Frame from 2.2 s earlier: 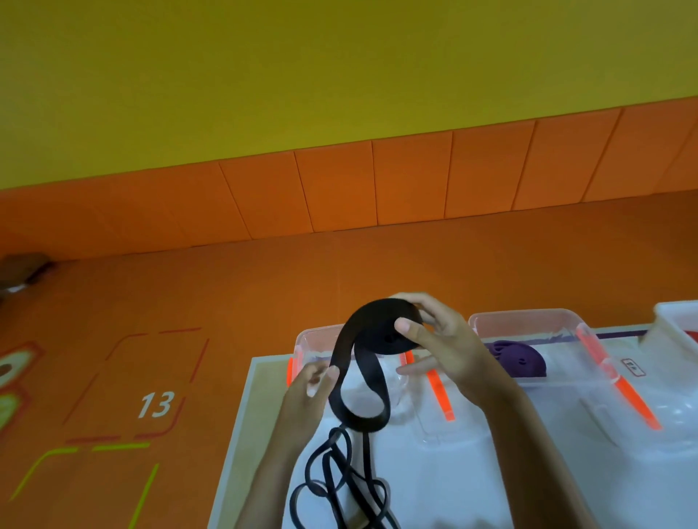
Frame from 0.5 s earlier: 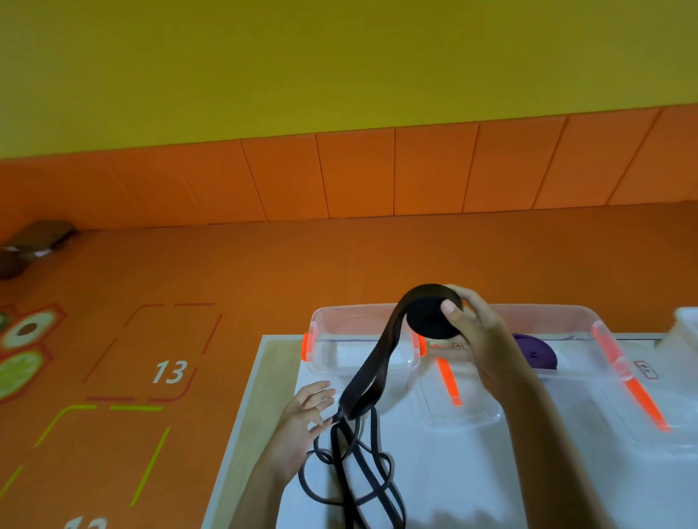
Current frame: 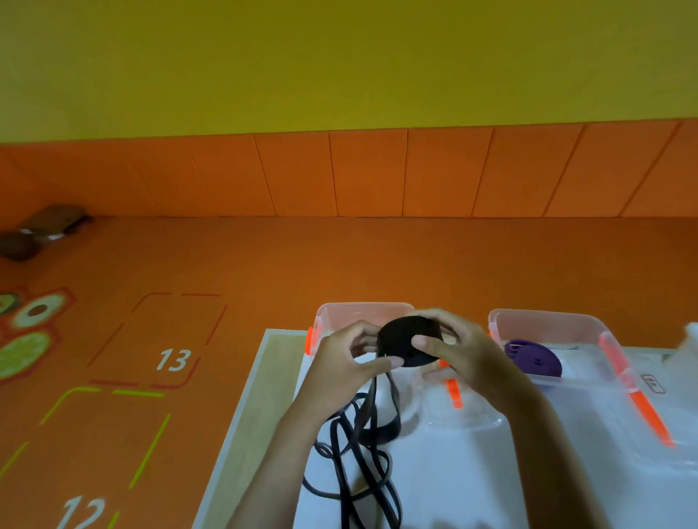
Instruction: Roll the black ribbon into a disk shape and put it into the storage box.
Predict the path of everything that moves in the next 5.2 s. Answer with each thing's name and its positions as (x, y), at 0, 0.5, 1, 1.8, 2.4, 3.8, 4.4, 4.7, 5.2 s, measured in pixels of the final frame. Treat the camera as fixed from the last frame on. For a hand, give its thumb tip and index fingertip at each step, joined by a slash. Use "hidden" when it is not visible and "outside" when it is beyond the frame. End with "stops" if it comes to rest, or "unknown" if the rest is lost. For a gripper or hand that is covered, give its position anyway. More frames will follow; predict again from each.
black ribbon: (407, 341) (396, 325) (408, 334) (396, 317) (358, 319) (294, 381) (311, 376) (341, 348) (376, 316)
left hand: (400, 358)/(389, 337) (393, 339)/(378, 315) (398, 355)/(387, 321) (375, 337)/(368, 294) (333, 314)/(329, 288) (274, 370)/(269, 372) (287, 364)/(286, 359) (315, 346)/(314, 346) (355, 328)/(348, 321)
right hand: (410, 332)/(405, 316) (414, 316)/(404, 288) (423, 346)/(426, 329) (422, 312)/(418, 300) (378, 338)/(388, 319) (316, 391)/(326, 380) (326, 394)/(339, 358) (361, 344)/(361, 342) (388, 330)/(385, 328)

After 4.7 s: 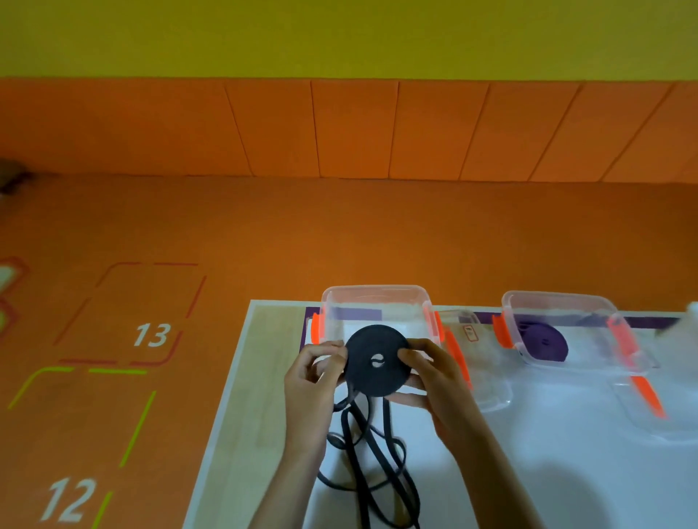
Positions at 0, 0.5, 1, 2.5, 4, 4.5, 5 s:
black ribbon: (377, 360) (400, 316) (385, 314) (377, 337) stops
black ribbon: (369, 458) (369, 458) (369, 458) (369, 458) (376, 462) (408, 414) (383, 403)
left hand: (342, 353)/(342, 354) (378, 325)/(369, 316) (368, 315)/(360, 304) (364, 332)/(360, 329) (353, 491)/(353, 465) (416, 446)/(408, 452) (381, 415)/(382, 416)
right hand: (398, 353)/(395, 348) (414, 326)/(409, 323) (395, 323)/(404, 309) (395, 343)/(397, 346) (405, 444)/(403, 440) (439, 389)/(447, 395) (445, 400)/(446, 394)

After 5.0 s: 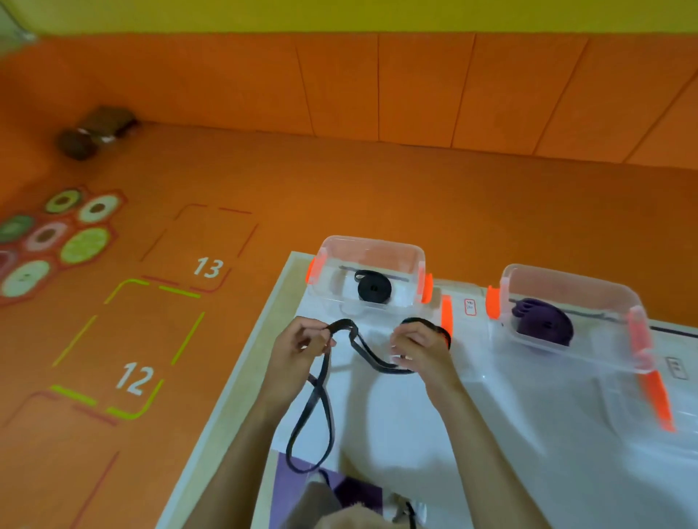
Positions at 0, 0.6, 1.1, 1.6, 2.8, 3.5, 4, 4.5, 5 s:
black ribbon: (351, 340) (360, 359) (340, 375) (335, 378) (368, 352) (373, 323) (369, 322) (350, 314) (344, 303)
left hand: (324, 336)/(325, 337) (314, 336)/(311, 326) (280, 374)/(289, 357) (292, 399)/(300, 391) (330, 352)/(346, 338) (346, 333)/(351, 300) (346, 312)/(350, 309) (335, 308)/(338, 300) (316, 301)/(315, 291)
right hand: (392, 340)/(395, 336) (361, 375)/(359, 351) (315, 404)/(325, 413) (314, 417)/(317, 422) (338, 341)/(350, 332) (372, 312)/(384, 301) (365, 310)/(367, 302) (340, 298)/(345, 298) (332, 292)/(322, 299)

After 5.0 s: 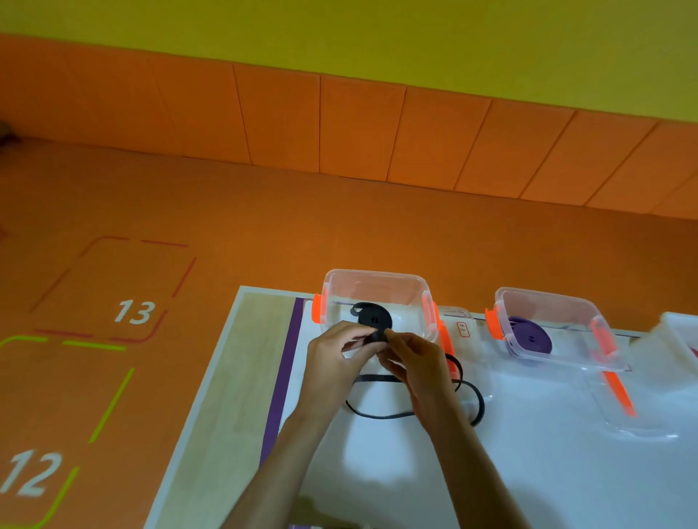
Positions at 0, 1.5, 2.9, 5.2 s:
black ribbon: (377, 340) (374, 319) (371, 320) hidden
left hand: (379, 343)/(376, 333) (369, 305)/(369, 294) (361, 310)/(365, 297) unknown
right hand: (390, 331)/(379, 340) (388, 314)/(385, 321) (382, 308)/(379, 305) unknown

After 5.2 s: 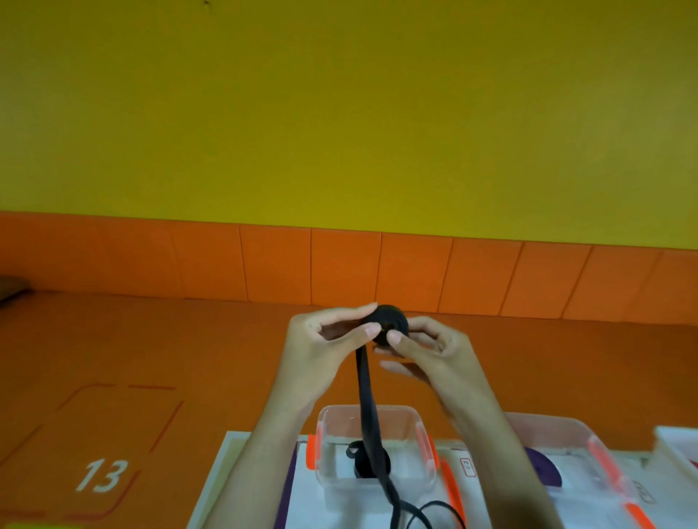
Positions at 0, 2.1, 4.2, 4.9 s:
black ribbon: hidden (392, 268) (390, 326) (401, 300)

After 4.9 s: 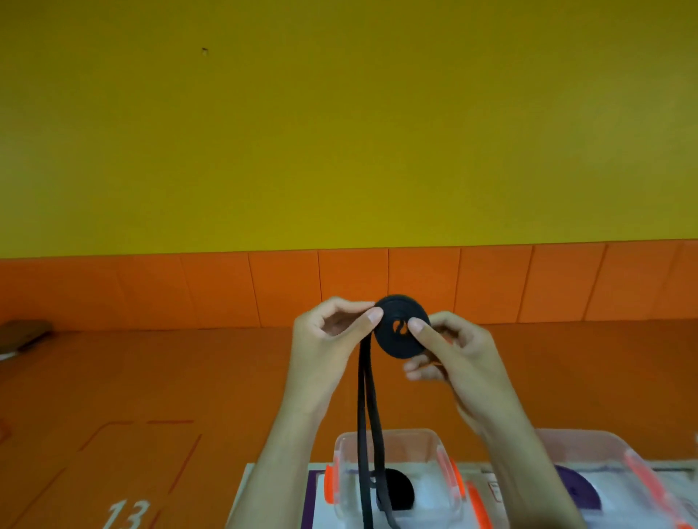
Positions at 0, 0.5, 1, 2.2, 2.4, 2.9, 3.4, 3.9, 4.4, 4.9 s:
black ribbon: (400, 326) (391, 338) (393, 341) hidden hidden hidden (406, 420) (406, 427) (392, 399) (386, 418)
left hand: (379, 311)/(375, 302) (373, 325)/(363, 320) (376, 338)/(365, 319) unknown
right hand: (415, 321)/(409, 331) (395, 351)/(397, 342) (411, 333)/(404, 341) unknown

